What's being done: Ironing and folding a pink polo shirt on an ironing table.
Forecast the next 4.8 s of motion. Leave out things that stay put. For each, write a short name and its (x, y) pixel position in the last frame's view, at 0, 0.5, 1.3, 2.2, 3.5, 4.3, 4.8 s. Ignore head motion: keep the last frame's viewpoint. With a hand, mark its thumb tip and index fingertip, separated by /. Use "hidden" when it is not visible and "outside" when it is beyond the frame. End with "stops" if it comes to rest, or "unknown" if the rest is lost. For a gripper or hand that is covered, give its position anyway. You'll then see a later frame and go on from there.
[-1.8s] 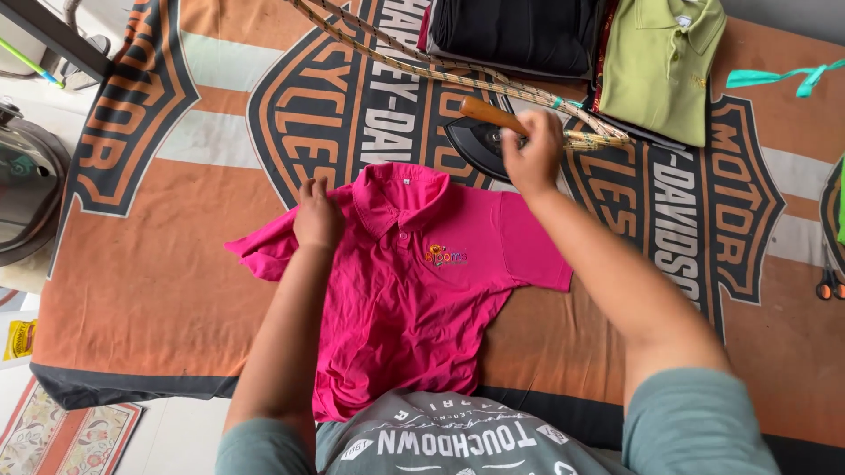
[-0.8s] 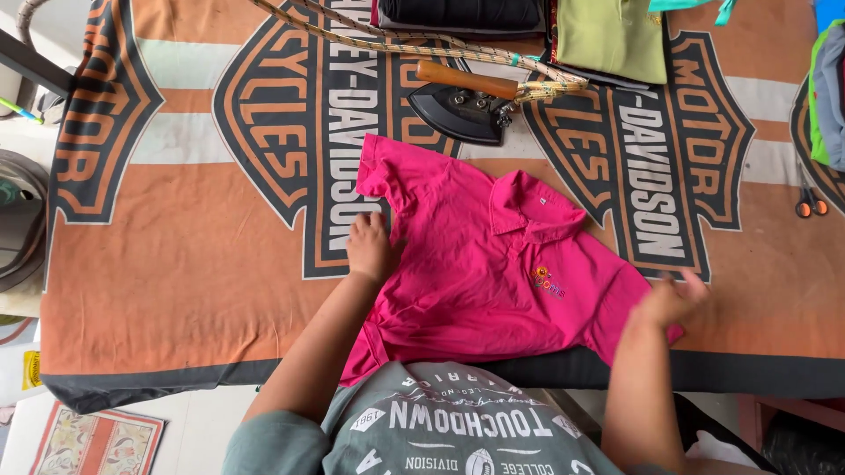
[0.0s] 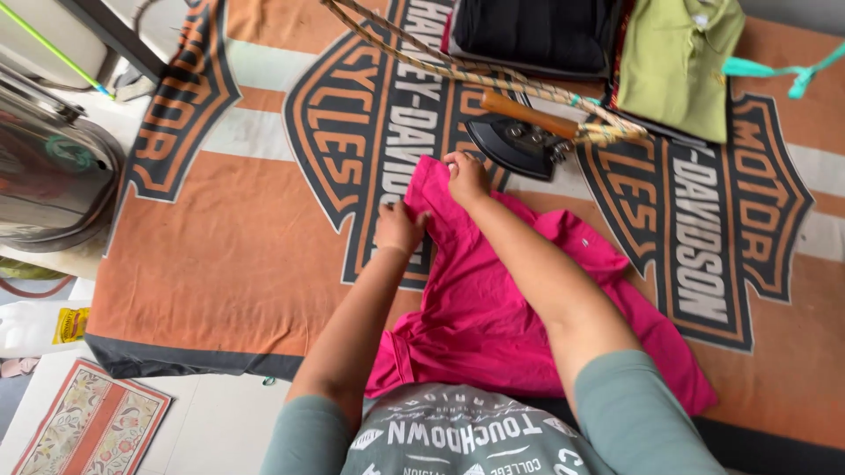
pink polo shirt: (495, 310) (490, 298) (513, 297) (494, 307) (496, 316) (498, 330) (493, 323)
black iron with wooden handle: (516, 140) (516, 140) (515, 157) (465, 184) (469, 198) (483, 276) (482, 256)
left hand: (431, 215)/(406, 211) (410, 210)/(396, 200) (408, 210)/(399, 201) (401, 207)/(393, 198) (415, 335)/(409, 325) (398, 338)/(388, 325) (396, 339)/(387, 327)
right hand: (453, 166)/(446, 160) (435, 156)/(440, 146) (504, 140)/(526, 137) (457, 161)/(473, 145) (469, 182)/(483, 153) (485, 273)/(474, 259) (485, 255)/(475, 241)

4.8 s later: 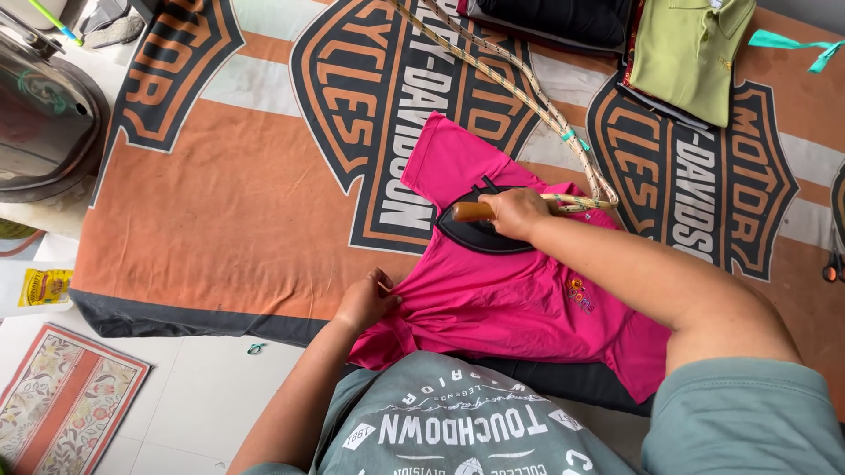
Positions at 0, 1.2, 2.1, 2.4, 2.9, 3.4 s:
pink polo shirt: (495, 288) (514, 264) (504, 267) (521, 282) stops
black iron with wooden handle: (485, 223) (523, 141) (560, 109) stops
left hand: (399, 301)/(389, 290) (416, 255)/(407, 251) (422, 167)/(417, 152) (536, 224)/(519, 218) (542, 237)/(542, 223) (528, 215)/(526, 199)
right hand: (491, 221)/(481, 206) (527, 135)/(526, 112) (536, 247)/(528, 246) (616, 224)/(629, 215) (590, 193)/(592, 191) (613, 198)/(615, 202)

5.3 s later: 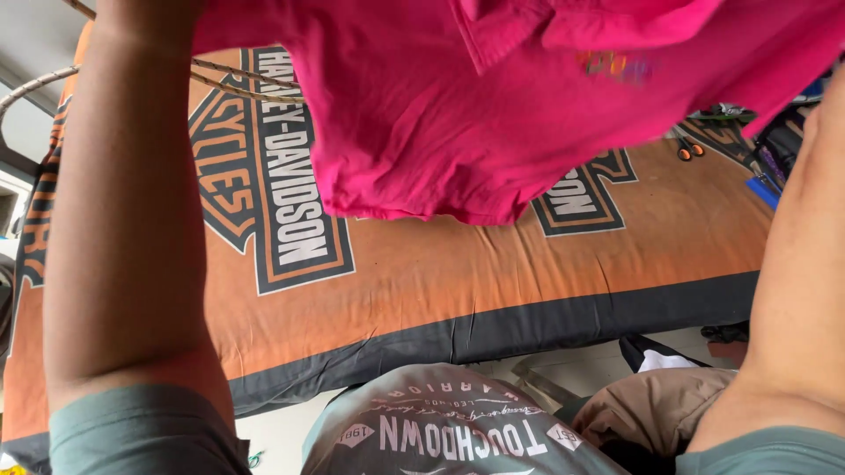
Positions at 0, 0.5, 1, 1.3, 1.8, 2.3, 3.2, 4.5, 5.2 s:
pink polo shirt: (502, 92) (553, 140) (428, 198) (366, 224) (374, 244) (377, 244) (379, 242) (385, 257) (387, 260)
left hand: outside (408, 120)/(398, 132) (342, 356)/(335, 353) (305, 372)/(295, 376) (285, 364)/(280, 371) (277, 365)/(272, 375) (262, 366)/(255, 371) (235, 270)/(220, 273) (292, 200)/(260, 202)

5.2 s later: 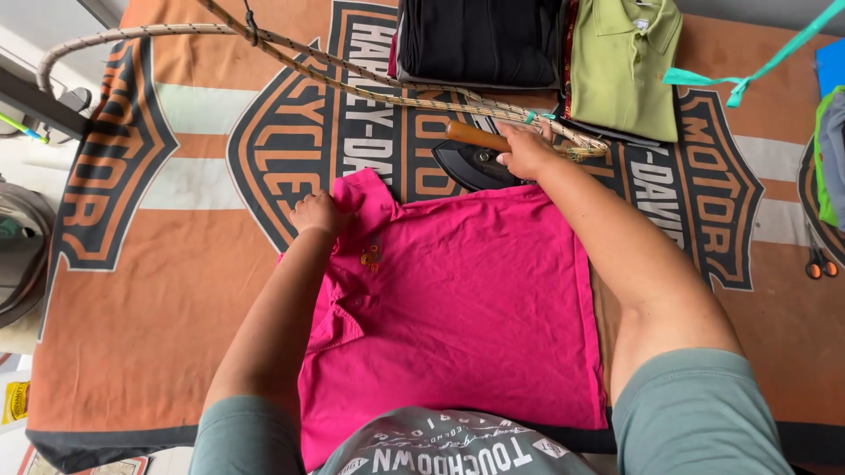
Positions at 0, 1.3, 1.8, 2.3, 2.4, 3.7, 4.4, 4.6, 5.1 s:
black iron with wooden handle: (482, 158) (481, 147) (481, 147) (481, 147) (481, 147) (493, 230) (553, 205) (546, 204) (443, 217)
left hand: (361, 213)/(324, 204) (332, 139)/(334, 135) (329, 133)/(328, 132) (325, 195)/(292, 169) (314, 192)/(291, 179) (304, 227)/(294, 229) (302, 227)/(291, 232) (299, 231)/(291, 237) (293, 228)/(288, 232)
right hand: (498, 158)/(496, 124) (561, 181)/(565, 180) (573, 167)/(576, 167) (592, 146)/(610, 139) (554, 130)/(569, 110) (491, 235)/(493, 216) (554, 192)/(561, 193) (547, 196)/(553, 195) (437, 209)/(447, 206)

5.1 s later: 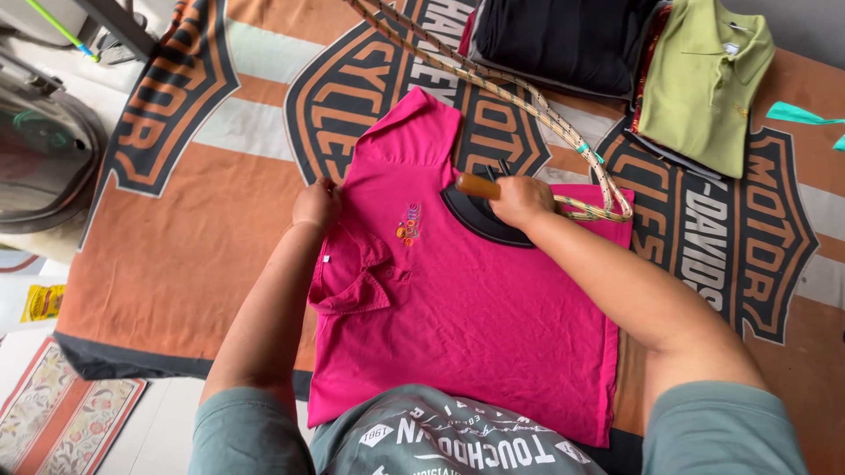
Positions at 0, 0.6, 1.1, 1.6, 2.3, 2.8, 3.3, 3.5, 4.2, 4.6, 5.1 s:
pink polo shirt: (462, 297) (469, 295) (466, 294) (463, 291) (469, 285) (469, 285) (469, 285) (469, 285) (469, 285) (479, 289) (475, 288)
black iron with wooden handle: (490, 208) (444, 226) (375, 237) (344, 234) (378, 226) (523, 224) (612, 254) (588, 257) (523, 265) (433, 290) (402, 286)
left hand: (341, 190)/(334, 194) (310, 228)/(304, 228) (313, 267)/(294, 258) (303, 301)/(301, 293) (335, 311)/(322, 298) (345, 293)/(341, 287) (346, 281)/(324, 281) (358, 283)/(333, 274) (332, 294)/(312, 293) (314, 298)/(302, 300) (302, 301)/(290, 300)
right hand: (491, 200)/(499, 198) (435, 218)/(448, 212) (367, 232)/(375, 221) (329, 228)/(342, 214) (369, 222)/(382, 206) (527, 216)/(540, 211) (625, 245)/(640, 247) (597, 249)/(607, 248) (527, 265)/(533, 254) (434, 293)/(440, 281) (393, 294)/(399, 278)

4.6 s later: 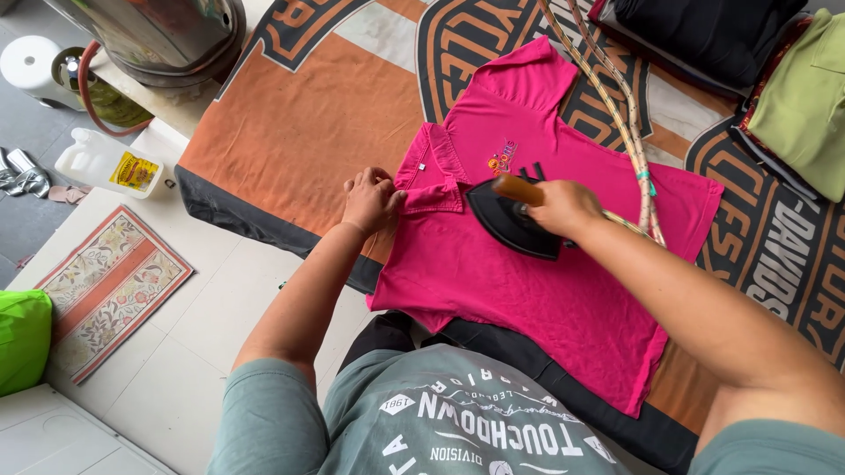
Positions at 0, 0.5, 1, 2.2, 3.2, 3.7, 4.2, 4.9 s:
pink polo shirt: (541, 244) (538, 243) (543, 248) (551, 231) (533, 234) (526, 249) stops
black iron with wooden handle: (516, 215) (481, 210) (426, 203) (456, 256) (543, 257) (571, 231) (543, 211) (693, 213)
left hand: (405, 195)/(392, 196) (390, 198)/(380, 194) (387, 286)/(380, 290) (371, 319)/(370, 322) (367, 309)/(362, 310) (385, 216)/(374, 209) (421, 151)/(405, 149) (454, 116)/(437, 118)
right hand: (528, 206)/(532, 201) (483, 205)/(489, 195) (426, 203)/(434, 195) (456, 256)/(463, 246) (547, 245)/(559, 239) (581, 211)/(593, 211) (553, 195)/(565, 194) (709, 200)/(709, 206)

